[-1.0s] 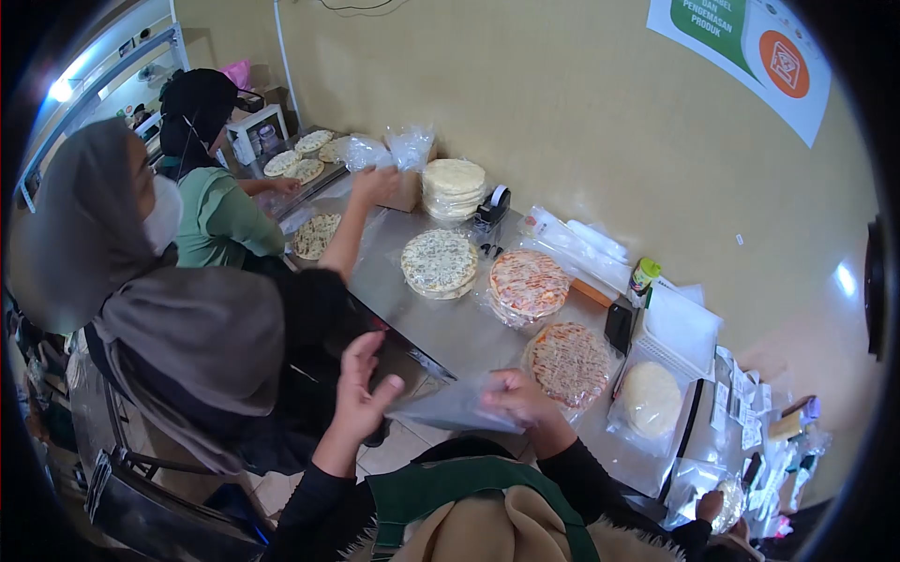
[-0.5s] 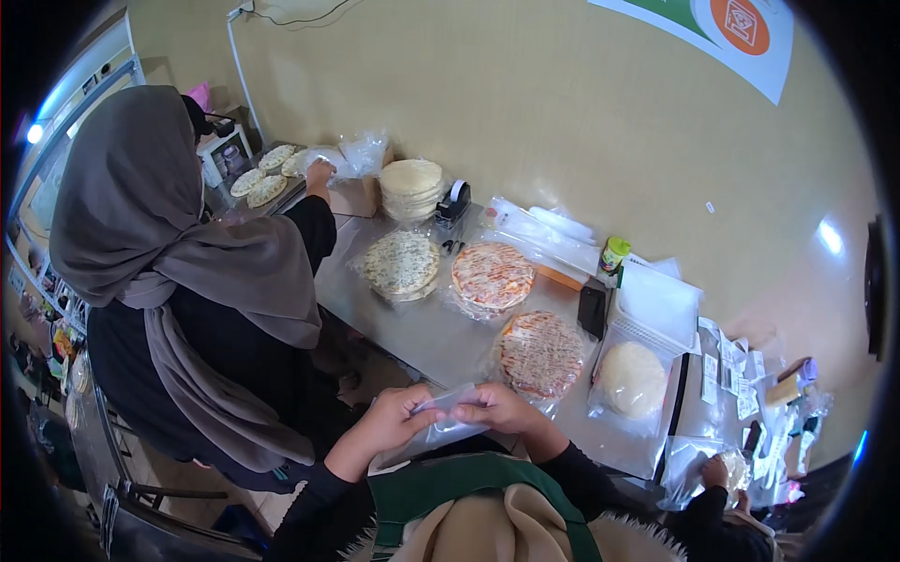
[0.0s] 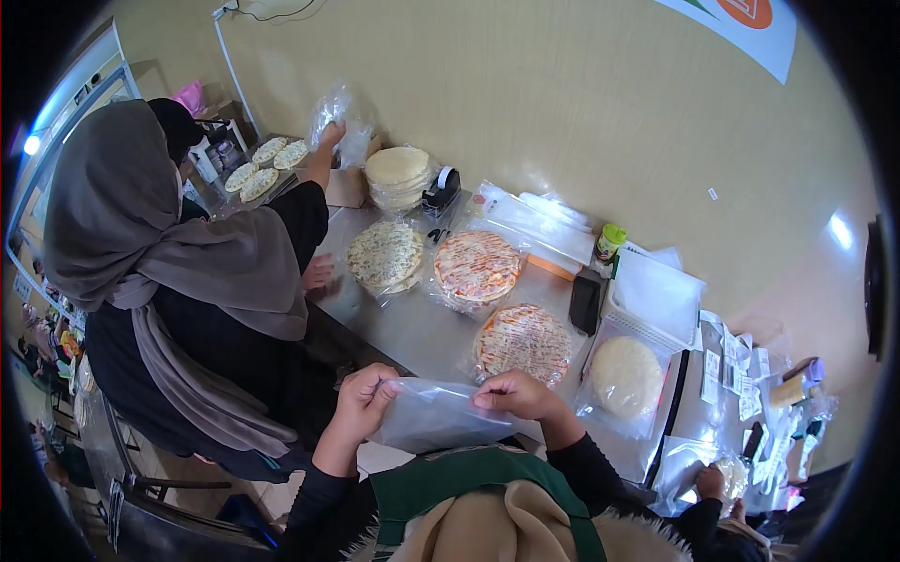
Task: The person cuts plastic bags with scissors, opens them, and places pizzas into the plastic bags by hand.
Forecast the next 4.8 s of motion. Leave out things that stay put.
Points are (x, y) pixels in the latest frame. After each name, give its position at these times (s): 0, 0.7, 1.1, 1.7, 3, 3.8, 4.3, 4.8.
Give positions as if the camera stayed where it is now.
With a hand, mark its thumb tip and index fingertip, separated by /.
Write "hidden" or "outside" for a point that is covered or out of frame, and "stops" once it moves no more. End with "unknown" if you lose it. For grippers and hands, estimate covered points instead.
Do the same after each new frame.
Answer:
clear plastic bag: (439, 414) (432, 382) (382, 423) (328, 419) (297, 379) (292, 400) (286, 408) (355, 348)
plain pale pizza: (398, 164) (398, 164) (398, 164) (398, 164) (396, 163) (403, 154) (392, 328) (510, 373)
left hand: (402, 385)/(396, 385) (406, 382)/(401, 356) (373, 412)/(371, 404) (285, 418)/(300, 411) (287, 398)/(280, 391) (283, 427)/(277, 409) (272, 434)/(262, 405) (306, 376)/(305, 326)
right hand: (482, 401)/(475, 405) (450, 377)/(457, 371) (399, 410)/(406, 403) (379, 420)/(375, 408) (413, 170)/(415, 176) (428, 156)/(430, 148) (468, 296)/(430, 271) (587, 371)/(552, 345)

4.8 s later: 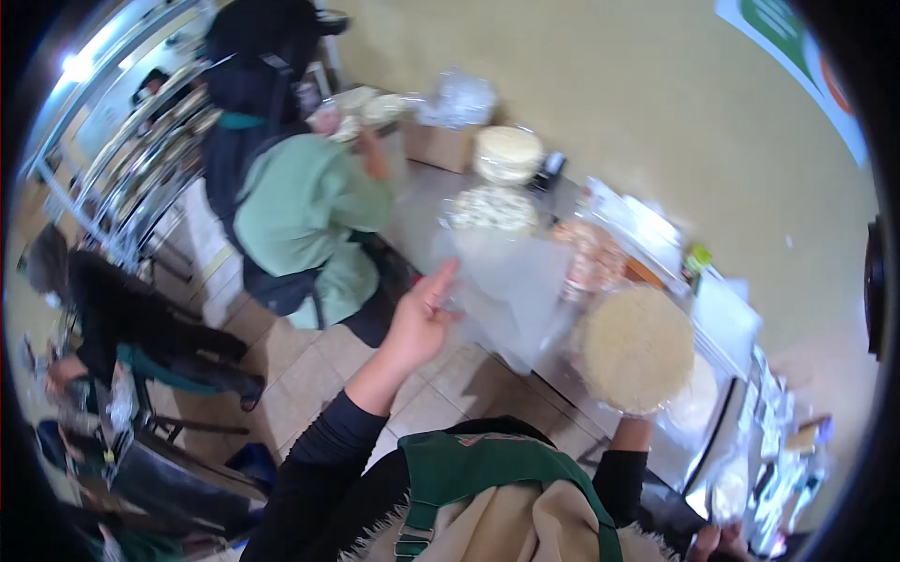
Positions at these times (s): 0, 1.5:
clear plastic bag: (509, 295) (656, 314)
plain pale pizza: (634, 348) (682, 337)
left hand: (438, 318)/(456, 261) (617, 340)/(618, 333)
right hand: (690, 359)/(667, 331) (706, 336)/(686, 310)

